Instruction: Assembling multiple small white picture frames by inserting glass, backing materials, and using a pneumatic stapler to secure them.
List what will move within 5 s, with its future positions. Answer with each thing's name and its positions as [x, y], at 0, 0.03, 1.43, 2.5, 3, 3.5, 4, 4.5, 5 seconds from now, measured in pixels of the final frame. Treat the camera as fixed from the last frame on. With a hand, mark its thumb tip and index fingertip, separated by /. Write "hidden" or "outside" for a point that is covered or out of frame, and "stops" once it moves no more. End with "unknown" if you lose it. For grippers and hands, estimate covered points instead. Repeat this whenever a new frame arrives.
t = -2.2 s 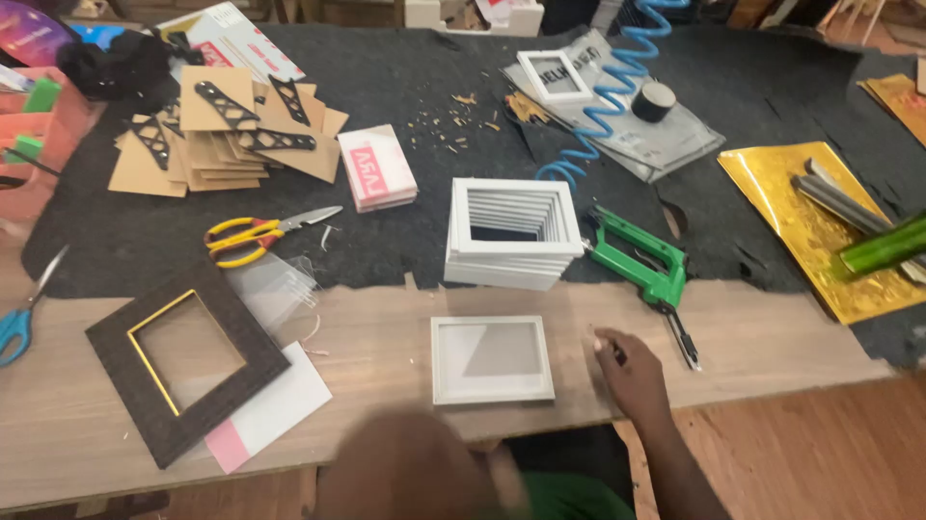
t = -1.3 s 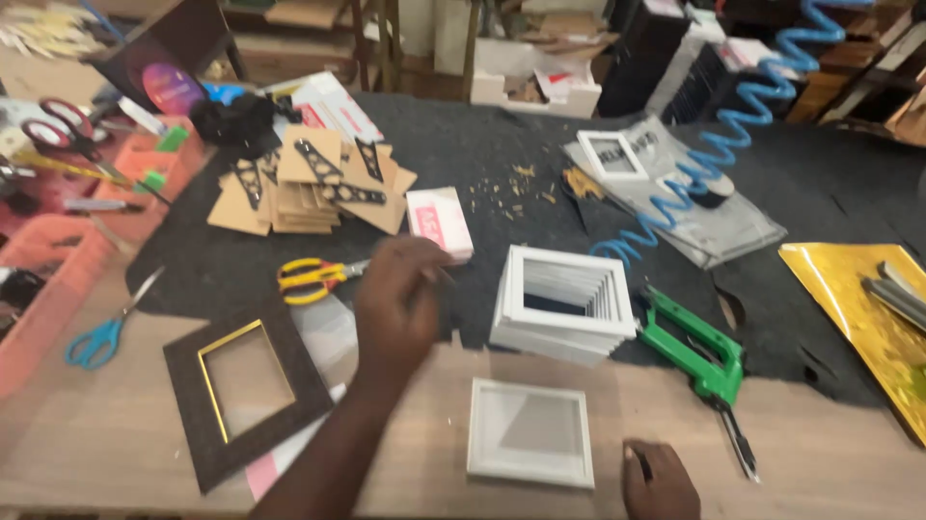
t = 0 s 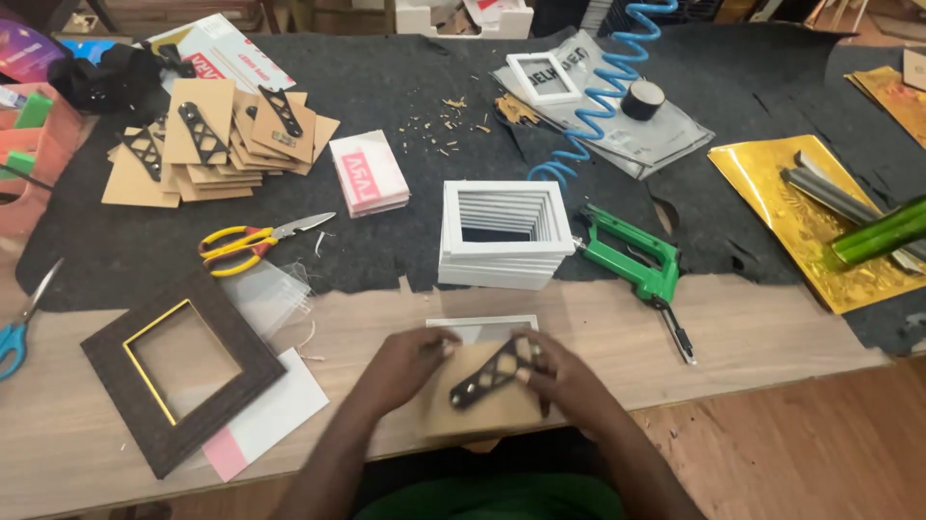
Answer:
small white picture frame: [483, 347] [483, 347] [489, 355] [509, 322] [509, 322] [509, 322] [504, 343] [523, 345] [515, 354]
brown backing board with black stand: [485, 383] [486, 377] [490, 355] [509, 322] [509, 322] [509, 322] [504, 343] [523, 345] [515, 357]
green pneumatic stapler: [632, 256] [632, 256] [632, 256] [632, 256] [632, 256] [632, 256] [643, 226] [736, 243] [532, 334]
blue coiled air hose: [605, 94] [605, 94] [605, 94] [605, 94] [605, 94] [605, 94] [605, 94] [738, 66] [538, 138]
left hand: [445, 349]/[451, 342] [451, 349]/[456, 341] [450, 364]/[437, 330] unknown
right hand: [523, 367]/[517, 330] [525, 365]/[522, 326] [517, 361]/[534, 329] [641, 337]/[648, 315] [671, 362]/[682, 340] [665, 324]/[674, 299] [648, 264]/[650, 241] [729, 281]/[746, 259] [538, 358]/[541, 342]

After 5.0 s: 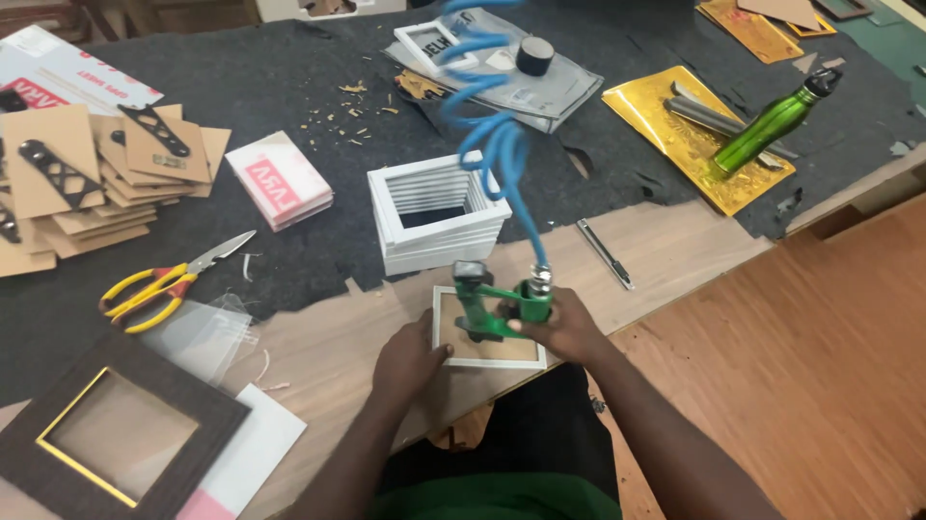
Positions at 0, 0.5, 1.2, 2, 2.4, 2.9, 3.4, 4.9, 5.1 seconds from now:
small white picture frame: [489, 328] [488, 334] [489, 328] [489, 331] [488, 331] [485, 334] [484, 336] [470, 323] [469, 323]
brown backing board with black stand: [489, 331] [488, 341] [484, 330] [481, 342] [480, 344] [480, 338] [484, 340] [470, 324] [469, 323]
green pneumatic stapler: [499, 305] [464, 302] [518, 292] [471, 299] [465, 302] [482, 284] [473, 272] [463, 271] [510, 276]
blue coiled air hose: [485, 108] [471, 107] [540, 99] [493, 109] [473, 114] [479, 105] [456, 99] [460, 108] [521, 108]
left hand: [451, 350]/[439, 308] [450, 354]/[436, 316] [435, 319]/[432, 284] [437, 327]/[442, 314] [431, 329]/[441, 314] [428, 329]/[440, 315] [463, 315]/[463, 301] [422, 326]/[421, 296] [465, 371]/[451, 320]
right hand: [510, 325]/[508, 310] [485, 321]/[481, 300] [525, 308]/[528, 285] [478, 328]/[490, 295] [474, 330]/[486, 299] [488, 304]/[508, 276] [484, 288]/[506, 253] [475, 291]/[486, 259] [513, 298]/[529, 262]

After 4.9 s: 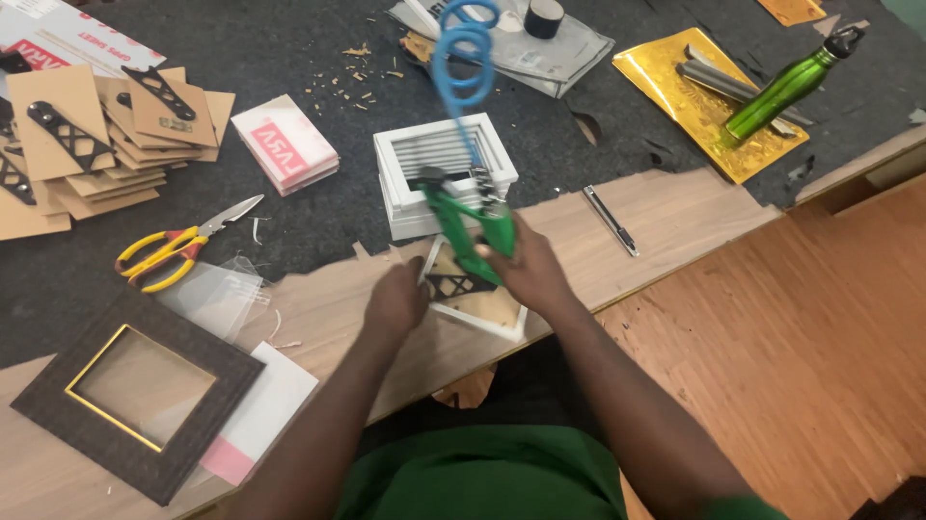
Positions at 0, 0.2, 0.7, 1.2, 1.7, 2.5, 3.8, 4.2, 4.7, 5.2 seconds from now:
small white picture frame: [475, 289] [473, 290] [483, 303] [482, 303] [480, 300] [450, 309] [666, 217] stops
brown backing board with black stand: [475, 290] [473, 290] [477, 313] [482, 303] [480, 300] [454, 314] [664, 211] stops
green pneumatic stapler: [469, 231] [515, 237] [466, 271] [494, 229] [519, 235] [559, 255] [567, 257] [568, 245] [589, 231] [587, 228]
blue coiled air hose: [466, 58] [529, 57] [459, 66] [503, 43] [490, 39] [549, 47] [578, 37] stops
small white picture frame: [444, 159] [444, 159] [444, 159] [444, 159] [444, 159] [444, 159] [464, 157] [466, 209] [449, 329] [452, 332]
left hand: [427, 290]/[426, 261] [469, 334]/[456, 285] [436, 310]/[440, 296] [433, 317]/[443, 288] [442, 311]/[439, 294] [442, 312]/[438, 299] [489, 195]/[483, 186] [438, 266]/[453, 222] [429, 293]/[441, 284] [287, 186]/[282, 189]
right hand: [480, 252]/[491, 221] [518, 259]/[535, 224] [481, 294]/[492, 258] [506, 249]/[515, 218] [528, 257]/[538, 232] [577, 255]/[589, 255] [618, 270]/[618, 242] [570, 296]/[568, 261] [594, 280]/[596, 249] [589, 301]/[583, 288]

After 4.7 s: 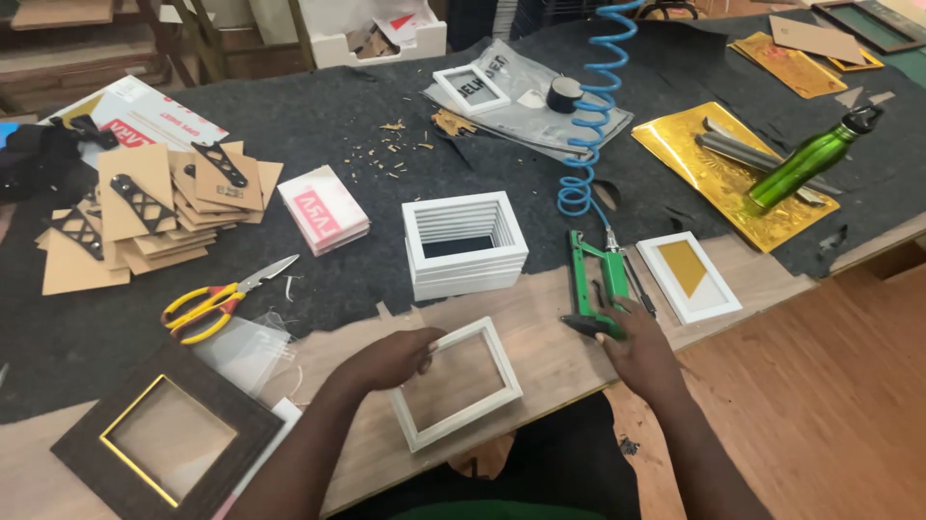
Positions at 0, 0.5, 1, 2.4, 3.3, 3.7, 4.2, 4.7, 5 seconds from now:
stack of pink-and-white sheets: [323, 209] [323, 209] [323, 209] [325, 195] [317, 208] [313, 206] [298, 198] [345, 224] [344, 225]
left hand: [432, 346]/[446, 337] [309, 241]/[304, 243] [213, 199]/[126, 173] [367, 200]/[303, 172] [354, 207]/[324, 183] [360, 202]/[337, 169] [298, 191]/[260, 153] [372, 228]/[327, 203] [380, 248]/[331, 200]
right hand: [600, 340]/[601, 308] [591, 361]/[585, 348] [615, 389]/[618, 376] [571, 426]/[569, 414] [581, 441]/[576, 429] stops

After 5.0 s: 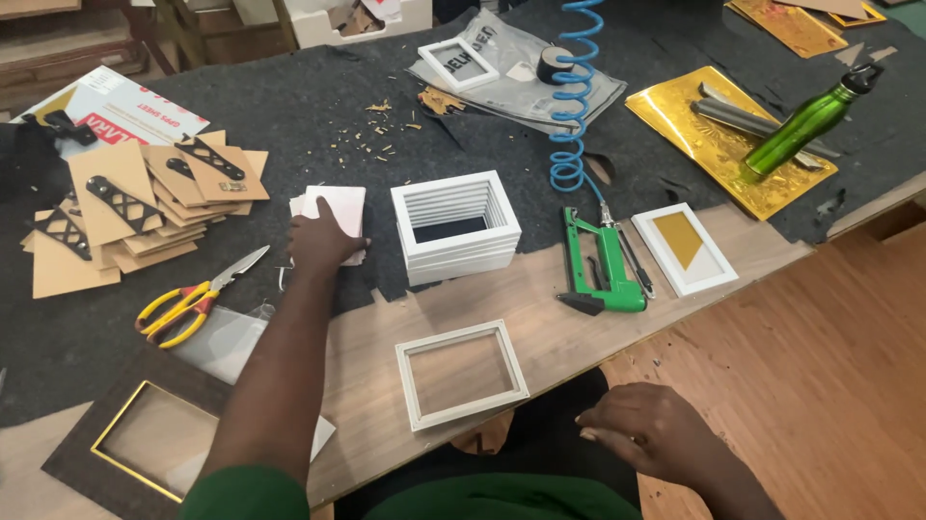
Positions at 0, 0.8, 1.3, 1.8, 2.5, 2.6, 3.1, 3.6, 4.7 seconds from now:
glazing sheet with pink lettering: hidden [411, 276] [486, 342] [496, 346] [496, 352] [497, 351] [499, 345] [498, 347] [578, 362]
plain white sheet: hidden hidden hidden hidden hidden hidden hidden [429, 354] [275, 335]
left hand: [369, 245]/[315, 198] [440, 330]/[383, 248] [512, 409]/[474, 312] [512, 411]/[482, 315] [504, 385]/[484, 313] [505, 388]/[486, 313] [509, 394]/[495, 313] [432, 338]/[427, 315] [268, 305]/[233, 284]
right hand: [593, 436]/[586, 423] [523, 381]/[516, 325] [507, 353]/[494, 274] [523, 364]/[501, 275] [518, 383]/[500, 278] [518, 384]/[501, 280] [510, 379]/[507, 282] [533, 334]/[513, 299] [589, 320]/[592, 290]

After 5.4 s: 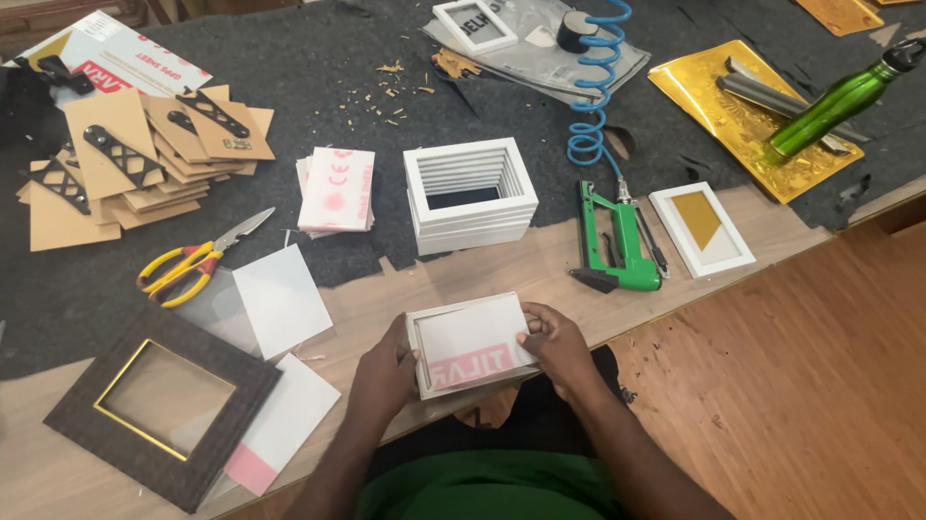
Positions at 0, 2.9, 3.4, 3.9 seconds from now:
brown backing board with black stand: [114, 143] [102, 123] [132, 166] [456, 410]
left hand: [416, 353]/[401, 310] [207, 164]/[149, 118] [150, 192]/[140, 170] [421, 338]/[418, 340]

